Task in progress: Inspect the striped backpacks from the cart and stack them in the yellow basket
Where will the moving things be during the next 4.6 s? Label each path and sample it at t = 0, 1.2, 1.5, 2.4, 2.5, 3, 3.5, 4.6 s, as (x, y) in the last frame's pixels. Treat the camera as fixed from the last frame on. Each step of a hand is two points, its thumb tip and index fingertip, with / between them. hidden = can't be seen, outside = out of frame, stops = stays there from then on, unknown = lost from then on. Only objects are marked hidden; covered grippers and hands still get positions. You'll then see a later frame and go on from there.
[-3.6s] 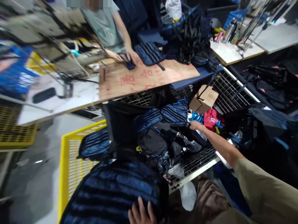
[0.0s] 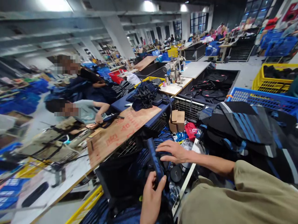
blue backpack with black stripes: (151, 165) (146, 177) (144, 189) (161, 180) (163, 182) (168, 174) (154, 177) (153, 188)
left hand: (166, 176)/(163, 176) (130, 202)/(127, 196) (116, 214)/(115, 207) (152, 193)/(152, 181) (155, 187)/(155, 177) outside/(163, 219) outside/(110, 221) outside
right hand: (160, 161)/(155, 153) (159, 147)/(160, 145) (167, 172)/(169, 160) (168, 164)/(155, 164) (169, 169)/(158, 175) (169, 128)/(167, 126) (170, 135)/(170, 135) (157, 153)/(159, 149)

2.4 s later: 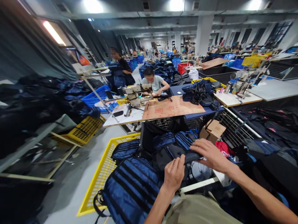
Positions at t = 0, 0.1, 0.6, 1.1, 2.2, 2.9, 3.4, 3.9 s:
blue backpack with black stripes: (190, 161) (191, 164) (200, 161) (187, 154) (184, 160) (131, 186) (143, 195) (141, 192)
left hand: (180, 162)/(184, 155) (185, 161)/(188, 154) (176, 194)/(178, 186) (149, 155)/(150, 154) (150, 161)/(149, 166) (85, 189)/(85, 185) unknown
right hand: (200, 156)/(191, 146) (198, 160)/(189, 156) (221, 129)/(217, 126) (220, 135)/(216, 135) (198, 140)/(198, 138) (134, 156)/(138, 156) (146, 175)/(153, 165) (145, 174)/(150, 171)

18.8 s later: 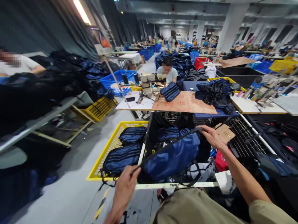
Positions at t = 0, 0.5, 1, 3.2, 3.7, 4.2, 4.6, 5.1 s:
blue backpack with black stripes: (171, 159) (160, 164) (162, 162) hidden (148, 173) (146, 176) stops
blue backpack with black stripes and dark back: hidden hidden hidden (179, 144) (180, 140) (187, 136) (193, 141) (198, 171)
left hand: (138, 170)/(139, 170) (137, 169)/(141, 164) (119, 212)/(126, 197) unknown
right hand: (199, 131)/(195, 130) (176, 156)/(173, 153) (176, 139)/(177, 136) (176, 154)/(177, 154) (185, 134)/(185, 136) (205, 131)/(203, 131) (207, 146)/(208, 151) (217, 153)/(216, 150)

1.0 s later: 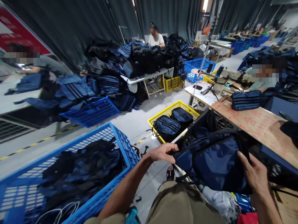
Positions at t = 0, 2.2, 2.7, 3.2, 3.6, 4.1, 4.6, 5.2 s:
blue backpack with black stripes: (217, 162) hidden (179, 151) stops
blue backpack with black stripes and dark back: hidden (211, 153) (222, 154) (244, 161) (263, 177) (254, 215) (222, 177) (222, 173)
right hand: (237, 155)/(237, 152) (202, 158)/(203, 159) (233, 154)/(230, 156) (289, 184)/(282, 179) (293, 209)/(282, 212) outside (226, 187)/(232, 170) (238, 210)/(235, 189)

